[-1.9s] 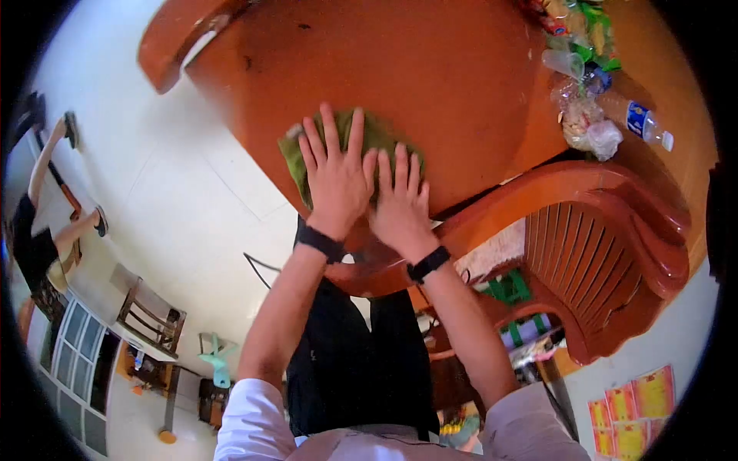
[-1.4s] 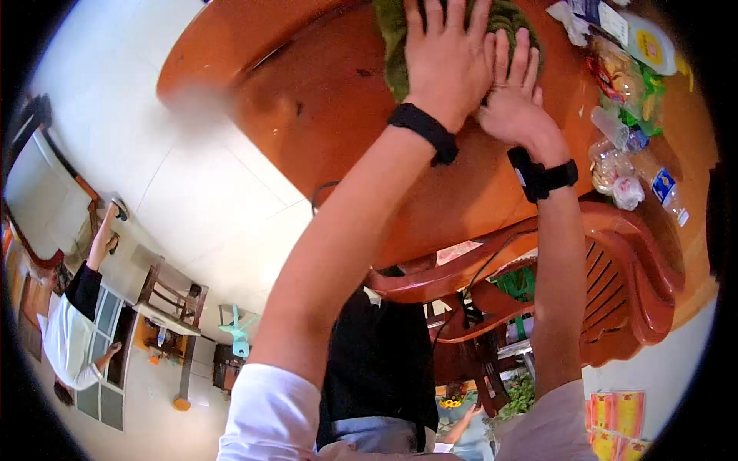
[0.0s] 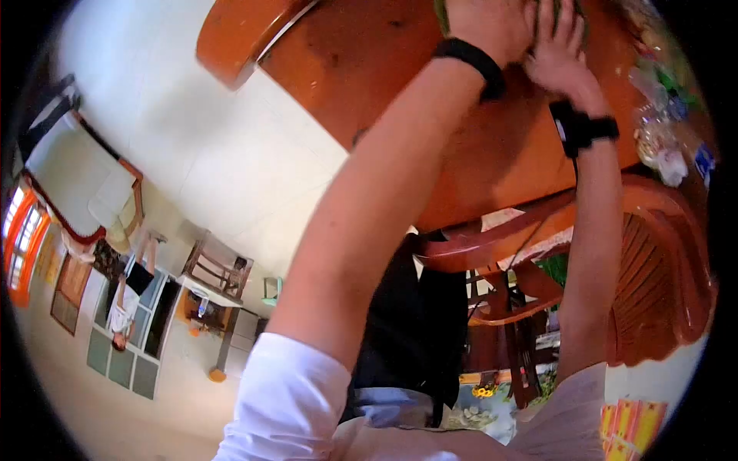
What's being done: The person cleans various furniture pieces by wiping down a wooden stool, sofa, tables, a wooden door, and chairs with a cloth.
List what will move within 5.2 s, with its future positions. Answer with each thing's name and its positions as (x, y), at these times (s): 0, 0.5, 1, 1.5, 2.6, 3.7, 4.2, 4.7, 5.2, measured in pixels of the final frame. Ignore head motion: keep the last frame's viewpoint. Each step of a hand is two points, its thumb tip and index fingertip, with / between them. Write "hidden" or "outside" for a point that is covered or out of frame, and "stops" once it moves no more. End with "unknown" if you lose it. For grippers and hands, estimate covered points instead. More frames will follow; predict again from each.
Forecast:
green cloth: (507, 14) (570, 76) (428, 173) (565, 123) (413, 43) (235, 3) hidden outside outside
left hand: (536, 1)/outside (593, 84)/(605, 49) (437, 188)/(449, 162) (581, 148)/(601, 129) (452, 49)/(429, 8) (240, 39)/(216, 17) unknown
right hand: (514, 45)/outside (559, 109)/(596, 75) (412, 198)/(453, 180) (546, 142)/(590, 141) (460, 59)/(466, 2) (274, 37)/(235, 24) unknown

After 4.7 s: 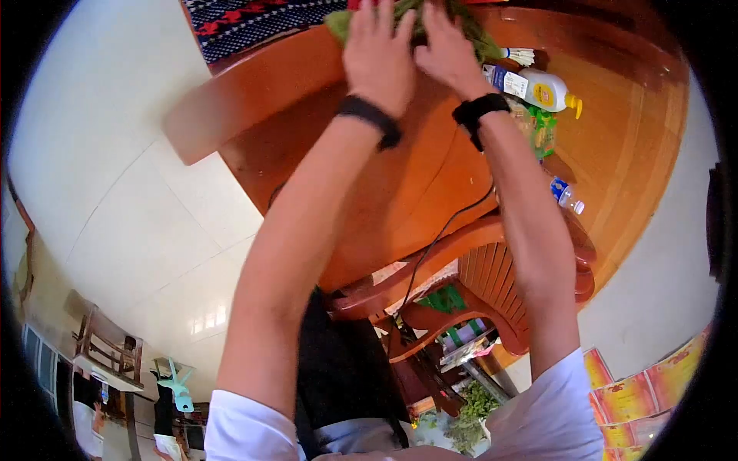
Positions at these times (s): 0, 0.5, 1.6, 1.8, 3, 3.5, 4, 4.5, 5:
green cloth: (409, 23) (267, 63) (485, 56) (432, 46) (236, 92) (222, 92) (203, 68) hidden hidden
crumpled white tissue: (476, 96) (476, 96) (472, 92) (483, 78) (230, 71) (170, 85) (159, 80) hidden hidden
left hand: (407, 50)/(413, 8) (272, 146)/(209, 107) (446, 65)/(449, 49) (412, 69)/(429, 50) (236, 130)/(227, 93) (218, 146)/(196, 114) (177, 131)/(180, 102) unknown
right hand: (416, 48)/(427, 1) (253, 145)/(215, 79) (478, 88)/(487, 74) (480, 81)/(489, 74) (246, 101)/(264, 46) (202, 127)/(195, 89) (192, 105)/(186, 88) unknown

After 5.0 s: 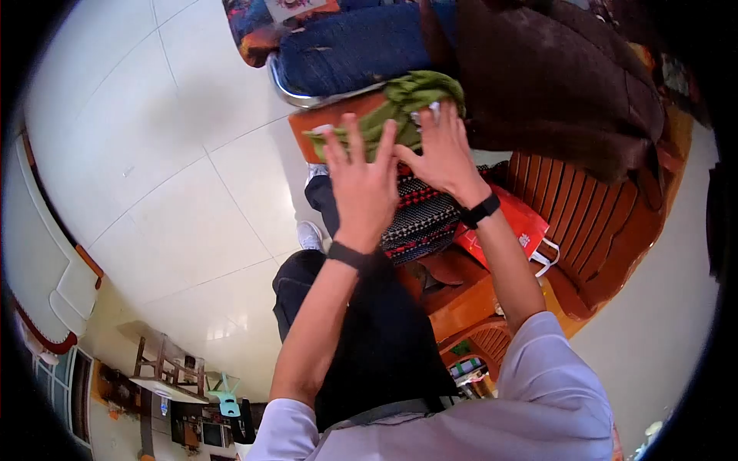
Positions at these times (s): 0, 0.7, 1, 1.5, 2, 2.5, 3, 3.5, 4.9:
green cloth: (392, 113) (358, 115) (346, 123) (437, 103) (320, 105) (276, 135) (312, 140) (252, 159) (264, 73)
crumpled white tissue: (429, 112) (329, 134) (340, 159) (459, 117) (296, 145) (278, 147) (265, 155) (254, 162) (252, 64)
left hand: (392, 158)/(392, 123) (316, 146)/(286, 121) (312, 153)/(319, 143) (435, 129)/(453, 143) (325, 147)/(333, 148) (292, 166)/(303, 152) (320, 134)/(339, 126) (249, 175)/(262, 180) (276, 75)/(284, 74)
right hand: (393, 148)/(416, 107) (327, 165)/(314, 128) (351, 181)/(337, 163) (437, 157)/(436, 114) (313, 159)/(302, 148) (292, 165)/(298, 157) (325, 168)/(338, 147) (263, 188)/(269, 169) (257, 70)/(265, 68)

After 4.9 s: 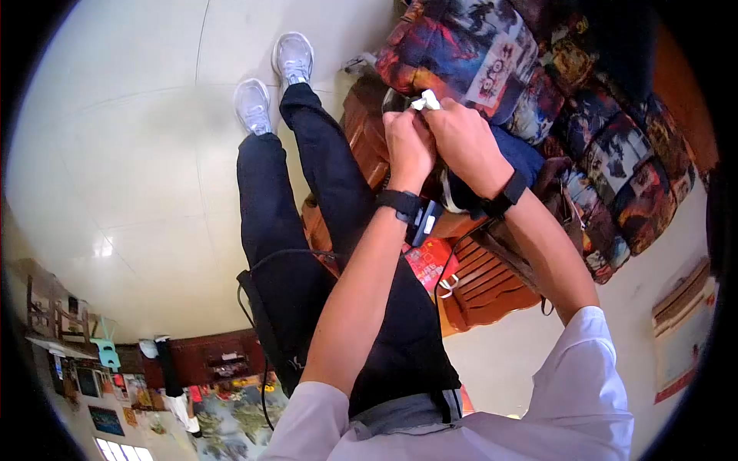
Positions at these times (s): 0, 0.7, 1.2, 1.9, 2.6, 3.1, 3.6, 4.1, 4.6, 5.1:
green cloth: (417, 109) (412, 112) (401, 106) (419, 128) hidden hidden hidden hidden hidden hidden
crumpled white tissue: (427, 101) (460, 115) (451, 94) (451, 119) (392, 136) outside hidden hidden (704, 192) hidden
left hand: (419, 115)/(422, 119) (427, 142)/(420, 118) (424, 128)/(418, 110) (417, 160)/(419, 135) unknown
right hand: (435, 123)/(437, 123) (439, 145)/(439, 144) (421, 123)/(421, 120) (435, 152)/(434, 146) unknown

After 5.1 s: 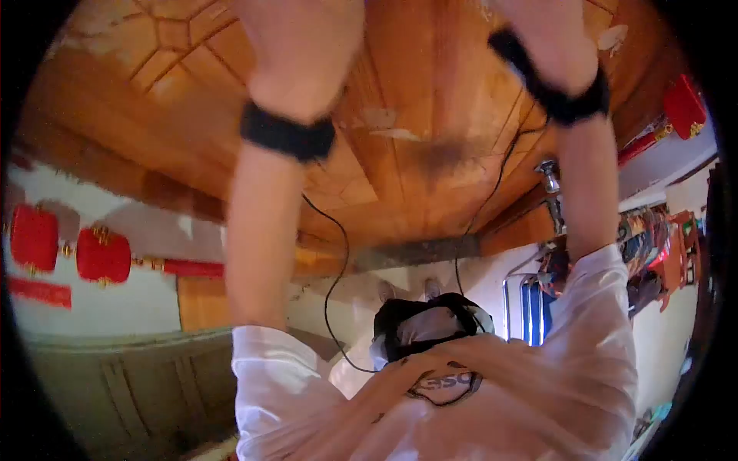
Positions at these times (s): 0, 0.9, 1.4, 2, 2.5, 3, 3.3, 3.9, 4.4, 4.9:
green cloth: (338, 70) outside (289, 143) (384, 261) (357, 427) (278, 401) (228, 349) (198, 307) (206, 314) (241, 380)
crumpled white tissue: outside outside (646, 102) (464, 232) (342, 285) (254, 301) (254, 301) hidden hidden hidden

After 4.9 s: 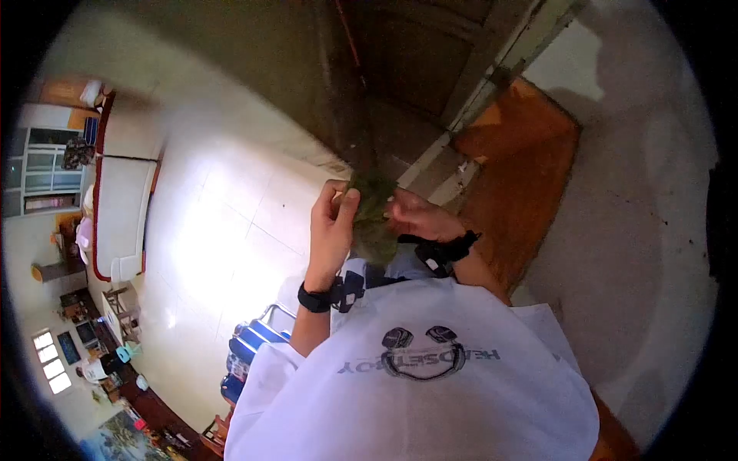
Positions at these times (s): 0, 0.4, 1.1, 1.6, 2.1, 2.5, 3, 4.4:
green cloth: (372, 213) (288, 106) (419, 157) (465, 8) (423, 73) (404, 39) outside outside
left hand: (342, 195)/(341, 192) (248, 153)/(230, 95) (390, 167)/(386, 154) outside (395, 62)/(393, 43) (389, 27)/(386, 16) outside outside
right hand: (377, 205)/(363, 202) (294, 188)/(336, 119) (425, 170)/(440, 162) (452, 30)/(488, 34) (426, 100)/(439, 109) (392, 50)/(400, 60) outside outside

